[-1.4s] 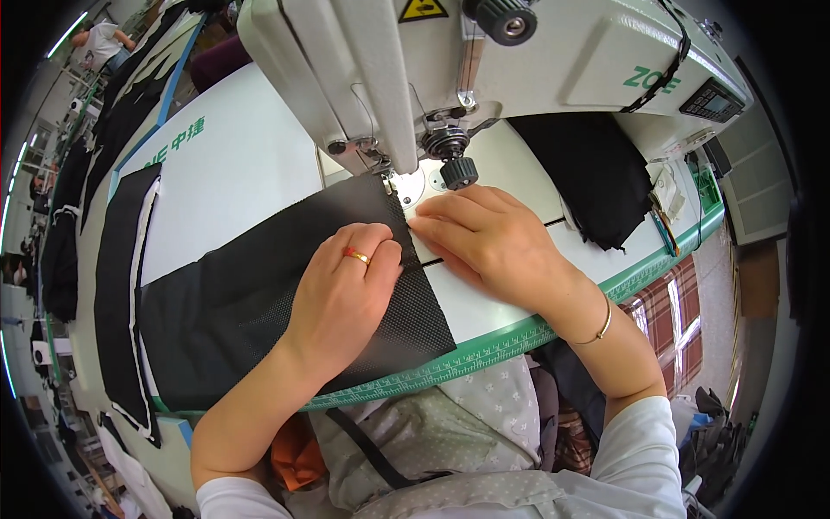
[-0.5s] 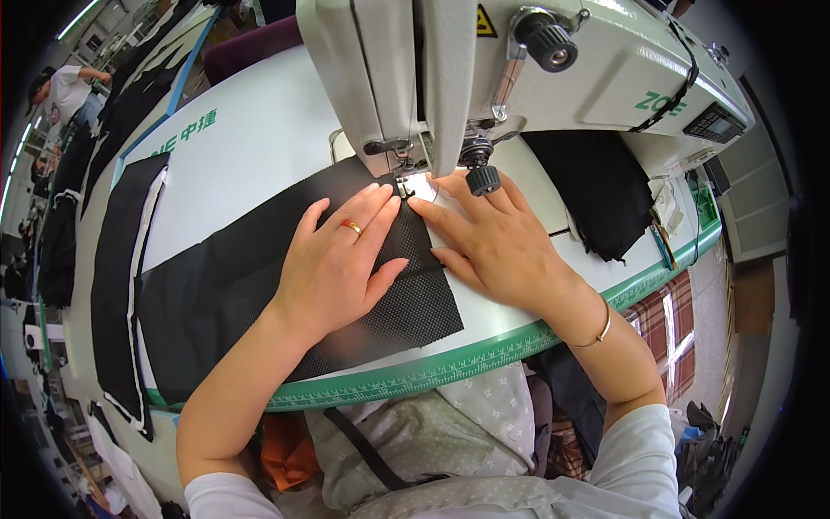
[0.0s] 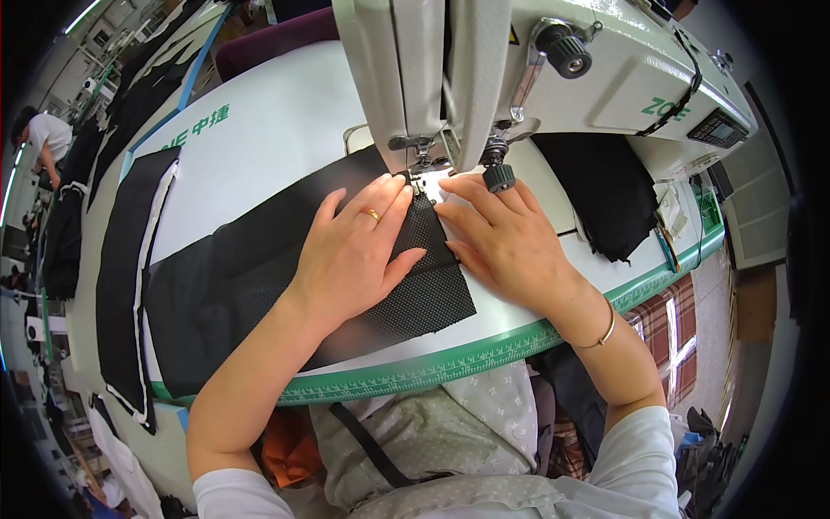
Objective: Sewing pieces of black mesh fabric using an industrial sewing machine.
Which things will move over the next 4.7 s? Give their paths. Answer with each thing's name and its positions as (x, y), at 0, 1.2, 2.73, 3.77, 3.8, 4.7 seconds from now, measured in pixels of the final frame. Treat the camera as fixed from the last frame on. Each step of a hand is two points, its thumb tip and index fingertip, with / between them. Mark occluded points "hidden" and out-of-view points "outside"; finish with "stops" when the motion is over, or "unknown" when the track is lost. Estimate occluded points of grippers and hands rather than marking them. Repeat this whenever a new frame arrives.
black mesh fabric panel with solid black strip: (296, 267) (459, 291) (476, 322) (467, 289) (468, 289) (467, 283)
left hand: (407, 251)/(408, 190) (401, 302)/(417, 236) (421, 426)/(411, 430) (380, 299)/(406, 271) (368, 298)/(392, 273) (395, 318)/(429, 262)
right hand: (456, 247)/(447, 212) (450, 348)/(443, 286) (540, 396)/(544, 370) (463, 378)/(453, 318) (462, 380)/(452, 319) (463, 386)/(452, 321)

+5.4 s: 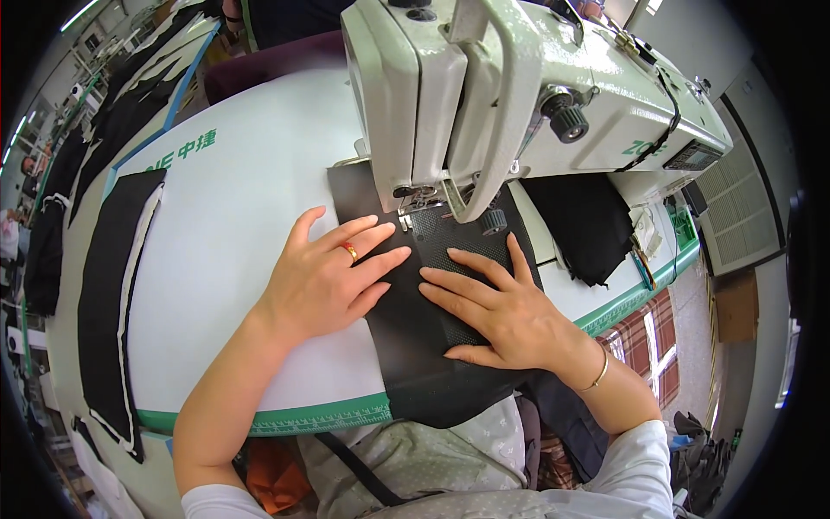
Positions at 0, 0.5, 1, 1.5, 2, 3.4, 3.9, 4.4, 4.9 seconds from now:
black mesh fabric panel with solid black strip: (441, 285) (439, 285) (445, 290) (442, 291) (440, 283) (432, 268) (431, 257) (428, 244) (423, 227)
left hand: (374, 286)/(403, 253) (349, 274)/(376, 276) (349, 300)/(389, 295) (366, 313)/(386, 300) (370, 316)/(409, 289) (358, 300)/(385, 280) (360, 293)/(398, 264) (368, 295)/(397, 257) (368, 256)/(388, 221)
right hand: (449, 354)/(430, 288) (474, 348)/(462, 309) (480, 361)/(472, 324) (460, 372)/(454, 325) (457, 383)/(439, 330) (447, 362)/(433, 303) (441, 345)/(427, 286) (435, 310)/(419, 254) (436, 273)/(421, 232)

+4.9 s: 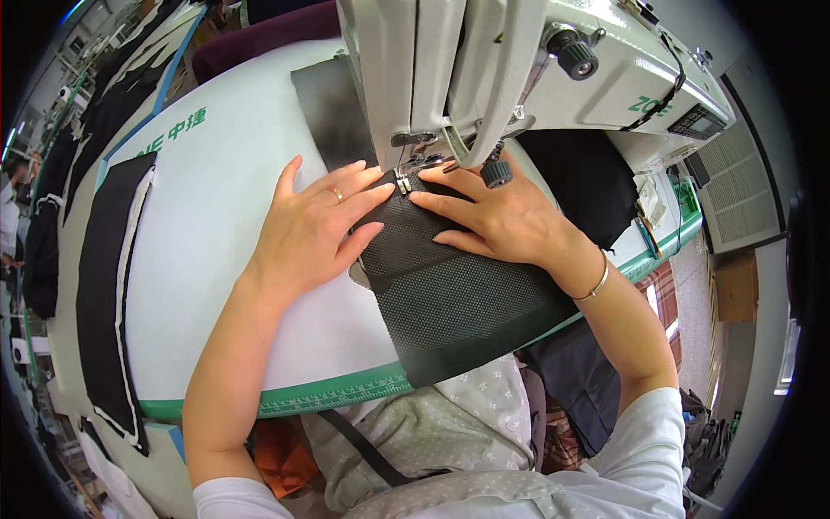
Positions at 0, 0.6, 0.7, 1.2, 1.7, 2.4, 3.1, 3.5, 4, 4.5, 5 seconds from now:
black mesh fabric panel with solid black strip: (421, 192) (414, 190) (414, 190) (401, 192) (374, 200) (371, 199) (364, 194) (363, 184) (362, 166) (348, 145) (320, 204)
left hand: (365, 224)/(385, 187) (368, 218)/(384, 182) (367, 219)/(385, 181) (346, 234)/(341, 177) (339, 278)/(356, 207) (384, 305)/(405, 231) (378, 284)/(390, 204) (374, 289)/(397, 217) (360, 271)/(396, 211) (370, 241)/(383, 185) (303, 299)/(308, 252)
right hand: (437, 239)/(420, 197) (456, 269)/(449, 233) (465, 271)/(456, 233) (537, 205)/(529, 197) (474, 243)/(460, 181) (459, 252)/(443, 232) (448, 255)/(431, 234) (441, 240)/(424, 220) (441, 233)/(422, 211) (445, 220)/(434, 197) (455, 212)/(454, 198)

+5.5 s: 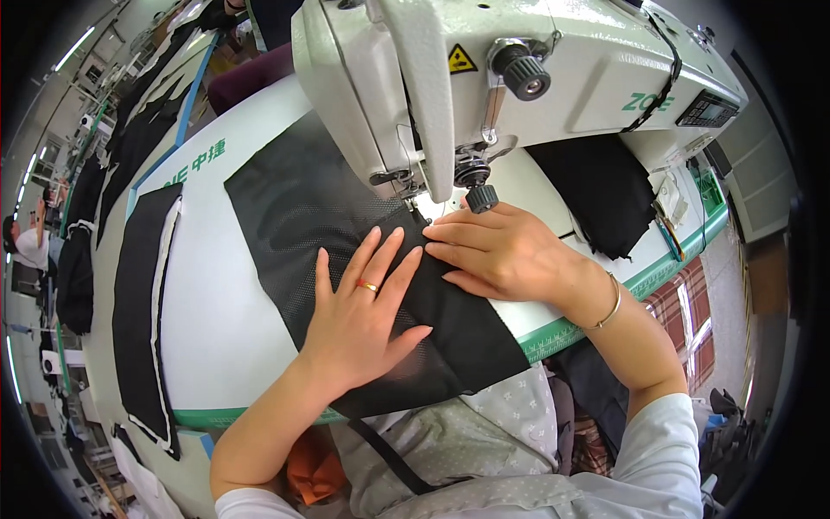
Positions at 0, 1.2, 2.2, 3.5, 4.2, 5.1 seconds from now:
black mesh fabric panel with solid black strip: (361, 270) (354, 278) (353, 270) (345, 245) (332, 237) (322, 237)
left hand: (416, 328)/(412, 253) (421, 296)/(418, 284) (449, 338)/(425, 263) (422, 288)/(414, 231) (424, 311)/(399, 240) (403, 312)/(362, 240)
right hand: (453, 275)/(438, 248) (461, 264)/(457, 255) (464, 269)/(443, 249) (455, 265)/(439, 245) (442, 276)/(423, 240) (437, 319)/(413, 251)

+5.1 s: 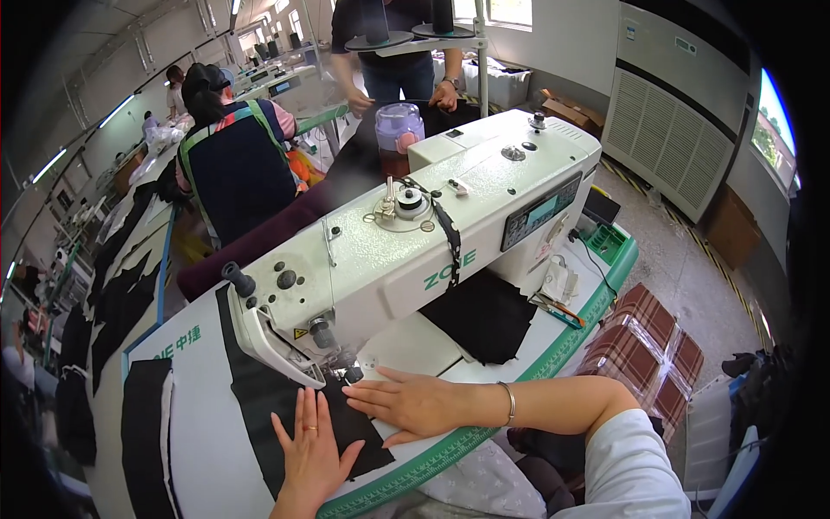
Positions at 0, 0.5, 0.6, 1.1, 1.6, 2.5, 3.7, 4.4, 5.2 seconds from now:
black mesh fabric panel with solid black strip: (285, 400) (287, 400) (289, 401) (288, 387) (293, 386) (291, 384) (282, 369) (285, 376) (278, 363)
left hand: (361, 444)/(316, 397) (378, 448)/(339, 401) (377, 447)/(340, 402) (385, 441)/(350, 389) (383, 442)/(346, 386) (361, 427)/(339, 379) (346, 410)/(342, 382) (352, 431)/(358, 414) (347, 414)/(339, 379)
right hand: (385, 443)/(353, 399) (387, 445)/(355, 400) (389, 444)/(357, 400) (397, 423)/(368, 400) (393, 412)/(373, 403) (388, 410)/(361, 391) (378, 399)/(359, 386) (383, 407)/(364, 401) (378, 400)/(359, 387)

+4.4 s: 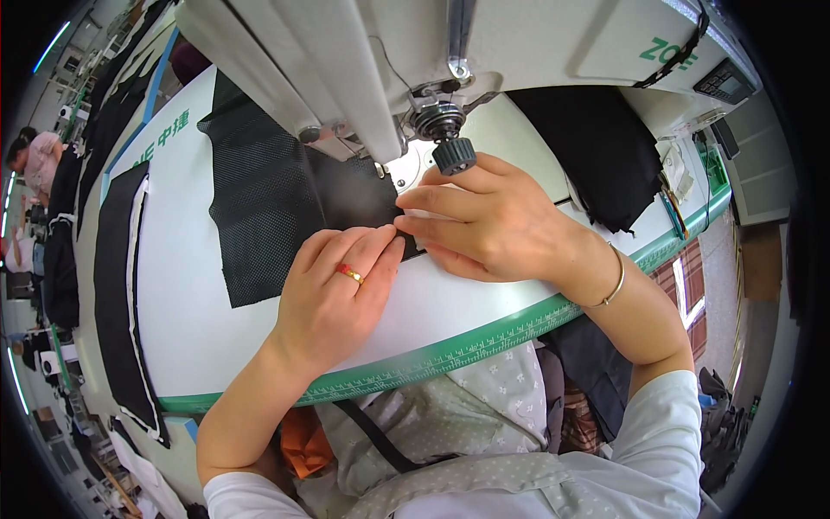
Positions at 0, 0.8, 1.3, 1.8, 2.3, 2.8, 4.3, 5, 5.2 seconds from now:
black mesh fabric panel with solid black strip: (292, 166) (285, 146) (284, 143) (284, 140) (283, 140) (279, 138) (278, 129) (270, 119) (267, 120)
left hand: (378, 267)/(395, 242) (373, 238)/(375, 181) (373, 256)/(385, 215) (370, 214)/(376, 183) (371, 187)/(363, 181) (380, 236)/(382, 192) (351, 224)/(375, 188) (340, 199)/(364, 163) (326, 183)/(336, 142)
right hand: (435, 239)/(410, 223) (427, 226)/(404, 200) (436, 223)/(416, 200) (423, 227)/(430, 218) (419, 232)/(431, 223) (425, 234)/(418, 219) (433, 230)/(403, 192) (438, 207)/(427, 190) (440, 201)/(432, 190)

